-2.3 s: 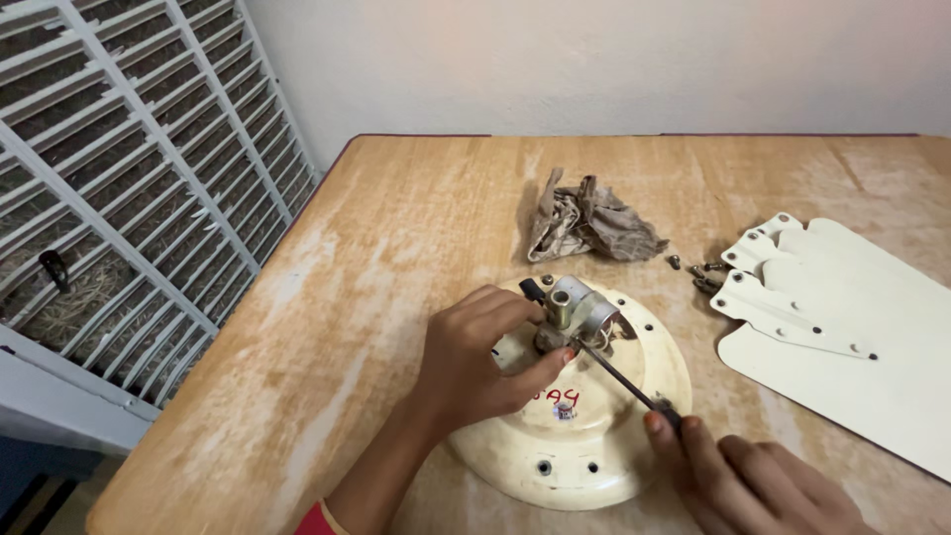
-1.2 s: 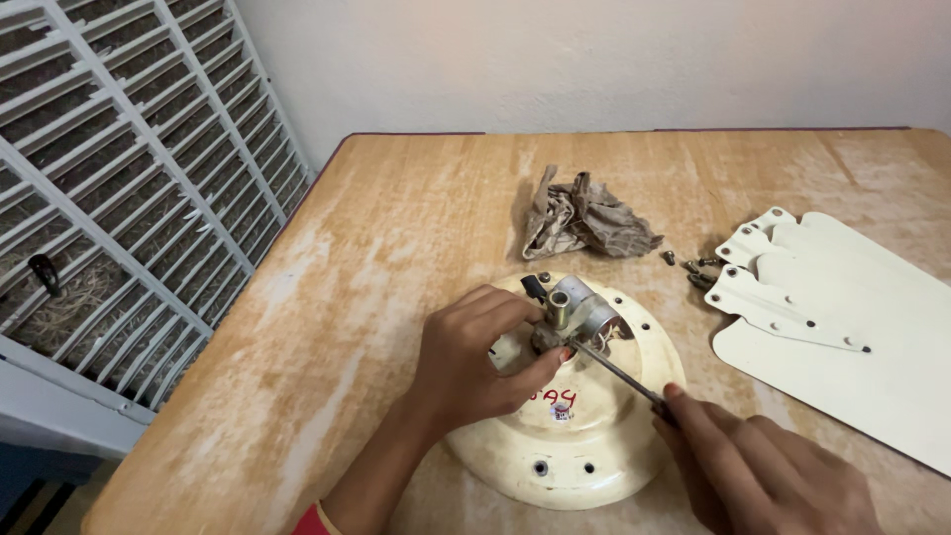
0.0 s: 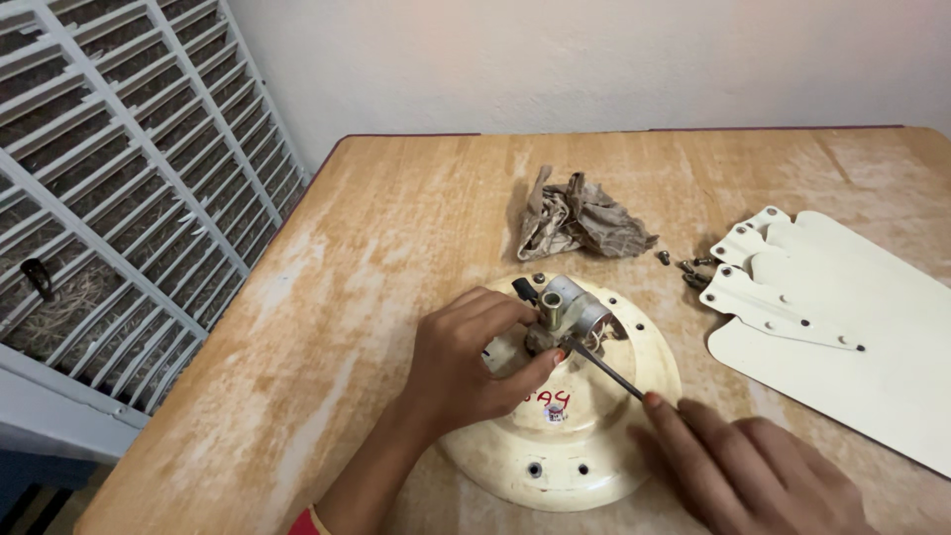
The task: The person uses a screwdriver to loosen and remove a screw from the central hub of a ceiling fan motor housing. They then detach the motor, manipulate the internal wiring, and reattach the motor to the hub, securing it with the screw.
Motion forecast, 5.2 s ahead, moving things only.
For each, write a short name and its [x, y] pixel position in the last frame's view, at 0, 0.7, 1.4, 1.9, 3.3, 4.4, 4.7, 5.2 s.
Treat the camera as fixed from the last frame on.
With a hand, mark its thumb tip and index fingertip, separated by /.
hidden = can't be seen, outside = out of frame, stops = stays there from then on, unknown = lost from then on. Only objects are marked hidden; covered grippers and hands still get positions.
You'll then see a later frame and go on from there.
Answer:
black-handled screwdriver: [648, 401] [645, 411] [647, 402] [650, 404] [659, 408] [643, 390] [707, 371] [594, 362]
right hand: [673, 458]/[663, 398] [676, 454]/[661, 405] [709, 456]/[652, 404] [679, 436]/[668, 408] [712, 458]/[665, 403] [701, 428]/[668, 392] [691, 394]/[704, 362] [572, 375]/[581, 328]

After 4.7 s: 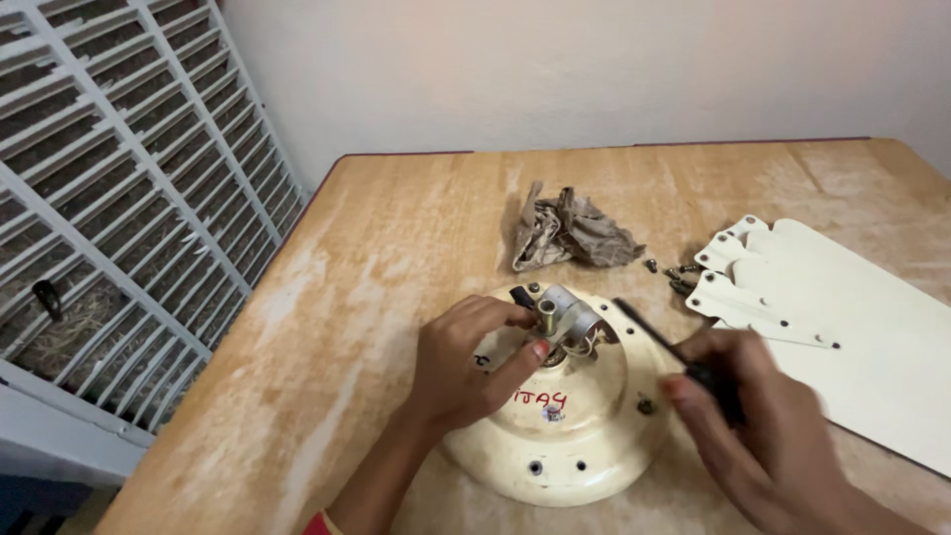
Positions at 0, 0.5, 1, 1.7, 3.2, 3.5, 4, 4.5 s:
black-handled screwdriver: [689, 367] [585, 362] [573, 380] [593, 421] [377, 469] [388, 441] [388, 454] [441, 425]
round cream fan motor housing: [554, 398] [546, 396] [548, 399] [548, 396] [522, 391] [535, 385] [538, 381] [543, 383]
left hand: [538, 346]/[528, 322] [529, 354]/[522, 325] [532, 350]/[523, 327] [529, 346]/[517, 325] [258, 268]/[284, 276] [129, 298]/[156, 293] [182, 291]/[216, 292] [303, 288]/[325, 285]
right hand: [676, 389]/[687, 359] [565, 375]/[572, 330] [562, 374]/[573, 346] [566, 410]/[578, 395] [399, 461]/[363, 471] [418, 432]/[398, 430] [416, 450]/[411, 457] [464, 421]/[432, 403]

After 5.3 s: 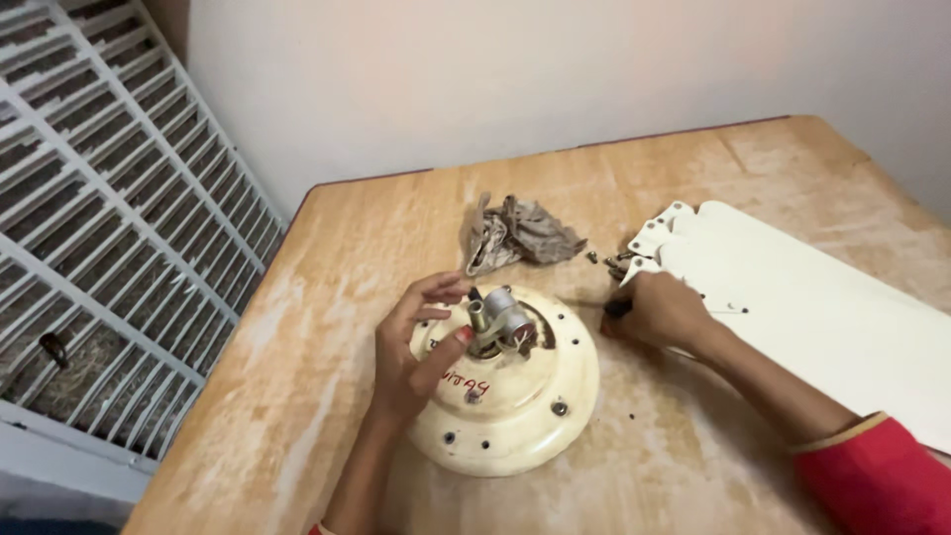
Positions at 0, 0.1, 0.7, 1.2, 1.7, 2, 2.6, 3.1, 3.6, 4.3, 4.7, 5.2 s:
black-handled screwdriver: [611, 306] [614, 308] [648, 316] [667, 388] [677, 393] hidden hidden hidden hidden hidden [685, 413] [685, 413]
silver cylindrical capacitor with bracket: [508, 317] [508, 317] [526, 327] [548, 322] [542, 322] [541, 321] [523, 314] [529, 289] [556, 268] [469, 256] [438, 258] [424, 252]
round cream fan motor housing: [496, 380] [496, 380] [518, 392] [531, 394] stops
piece of black insulating tape: [478, 302] [478, 302] [478, 302] [478, 302] [478, 302] [478, 302] [478, 302] [478, 302] [490, 311] [472, 323] stops
left hand: [463, 333]/[458, 281] [469, 336]/[465, 282] [485, 309]/[493, 301] [496, 334]/[502, 307] [522, 330]/[509, 319] [514, 320]/[511, 311] [502, 324]/[499, 298] [497, 315]/[496, 287] [501, 321]/[512, 293] [484, 288]/[467, 253] [448, 275]/[439, 240] [414, 267]/[425, 238]
right hand: [611, 326]/[613, 318] [609, 327]/[615, 318] [638, 316]/[649, 319] [652, 393]/[676, 393] [644, 379]/[645, 362] [559, 397]/[581, 320] [524, 372]/[535, 305] [550, 342]/[552, 304] [589, 308]/[583, 285] [525, 289]/[510, 250] [493, 260]/[477, 231] [475, 285]/[457, 242]

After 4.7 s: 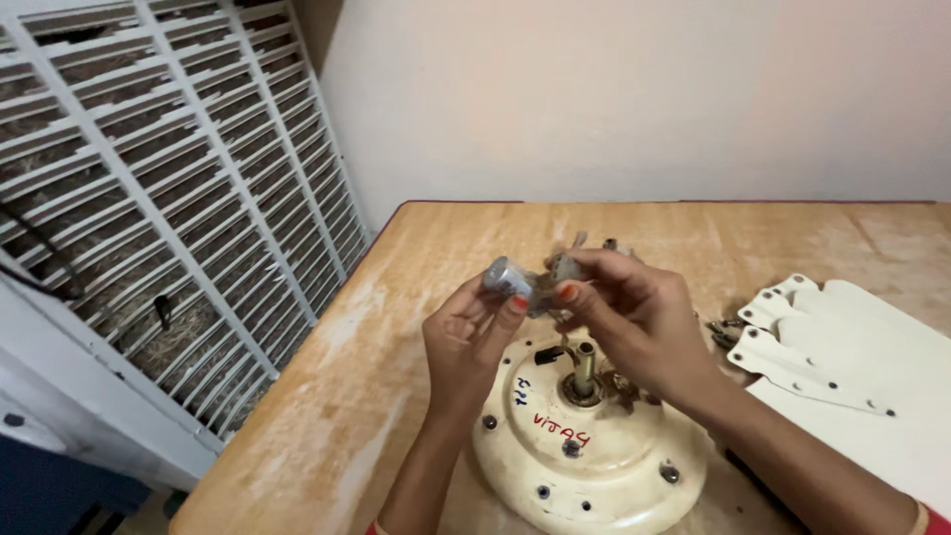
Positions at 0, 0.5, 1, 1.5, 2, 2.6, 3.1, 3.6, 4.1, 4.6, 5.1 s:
silver cylindrical capacitor with bracket: [516, 284] [499, 277] [507, 284] [567, 239] [592, 248] [594, 247] [610, 230] [616, 248] [613, 293] [631, 260] [642, 228]
piece of black insulating tape: [547, 355] [547, 355] [547, 355] [549, 348] [550, 341] [546, 339] [549, 327] [546, 326] [576, 333] [606, 340] [594, 341]
left hand: [520, 301]/[510, 268] [481, 292]/[492, 266] [493, 295]/[495, 253] [560, 332]/[561, 302] [556, 344]/[562, 325] [557, 349]/[561, 326] [564, 336]/[559, 318] [563, 336]/[568, 312] [568, 345]/[568, 314] [561, 374]/[601, 337] [596, 364]/[577, 311]
right hand: [568, 289]/[551, 262] [546, 313]/[532, 270] [533, 330]/[531, 278] [576, 282]/[583, 240] [588, 295]/[572, 258] [596, 286]/[594, 263] [613, 280]/[605, 244] [617, 290]/[605, 229] [554, 354]/[579, 311] [581, 291]/[601, 267] [624, 264]/[627, 245]

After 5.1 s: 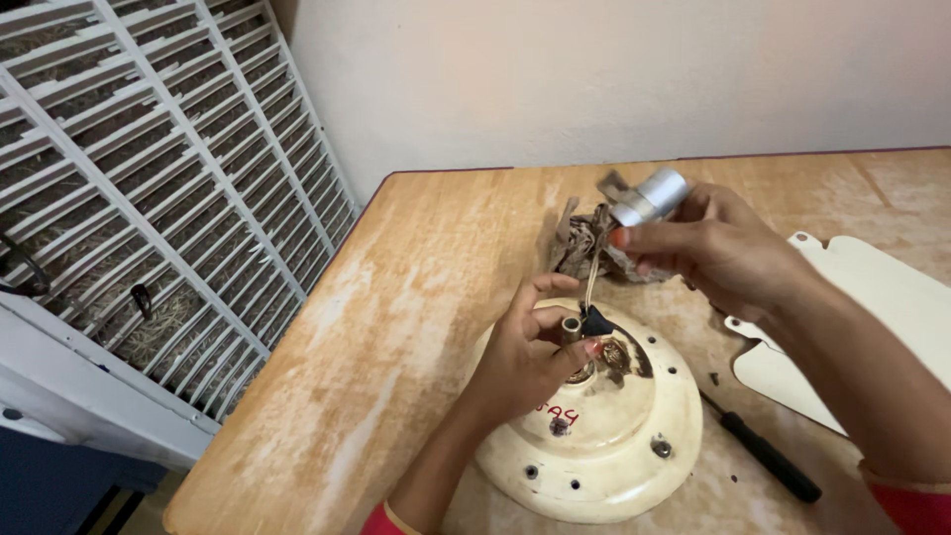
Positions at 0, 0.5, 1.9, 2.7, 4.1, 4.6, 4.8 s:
silver cylindrical capacitor with bracket: [648, 198] [662, 233] [634, 245] [629, 241] [697, 321] [705, 268] [700, 323]
piece of black insulating tape: [594, 322] [599, 319] [486, 318] hidden [463, 359] stops
left hand: [597, 345]/[578, 289] [597, 334]/[599, 307] [477, 321]/[480, 318] [536, 312]/[545, 289] [593, 352]/[596, 327] [590, 334]/[591, 333] [592, 332]/[589, 327]
right hand: [628, 238]/[632, 217] [629, 260]/[671, 228] [593, 277]/[633, 233] [590, 268]/[605, 229] [655, 273]/[699, 335] [689, 226]/[706, 283] [666, 267]/[670, 322]

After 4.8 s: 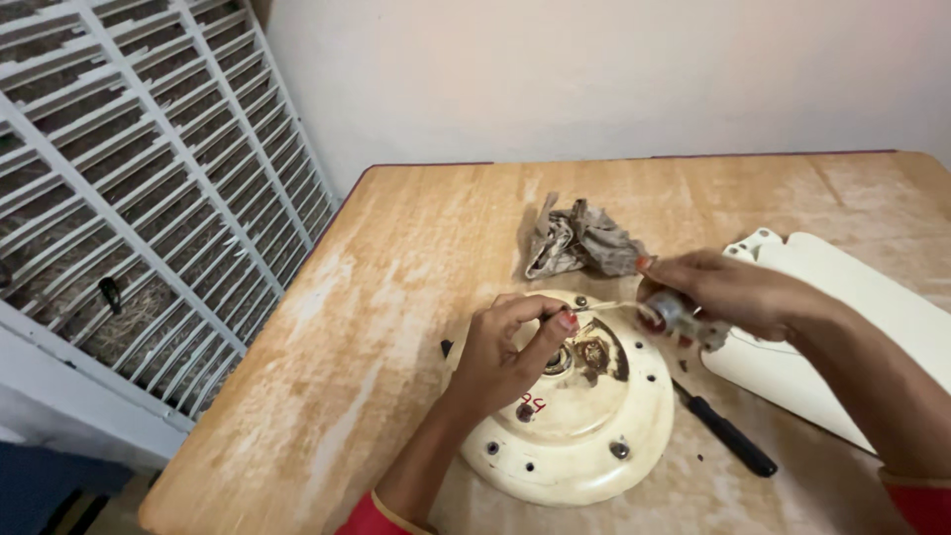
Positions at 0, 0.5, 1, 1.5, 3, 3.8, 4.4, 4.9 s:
silver cylindrical capacitor with bracket: [670, 314] [655, 371] [701, 351] [751, 329] [691, 428] hidden hidden hidden
left hand: [569, 322]/[567, 318] [570, 320]/[567, 326] [568, 322]/[565, 306] [571, 323]/[570, 305] [573, 339]/[574, 331] [593, 361]/[584, 354] [580, 344]/[571, 333] [590, 350]/[571, 348]
right hand: [639, 261]/[642, 313] [623, 268]/[630, 360] [597, 306]/[590, 293] [620, 353]/[607, 328] [612, 359]/[601, 358] [623, 344]/[604, 340] [604, 346]/[600, 332] [605, 339]/[606, 351]

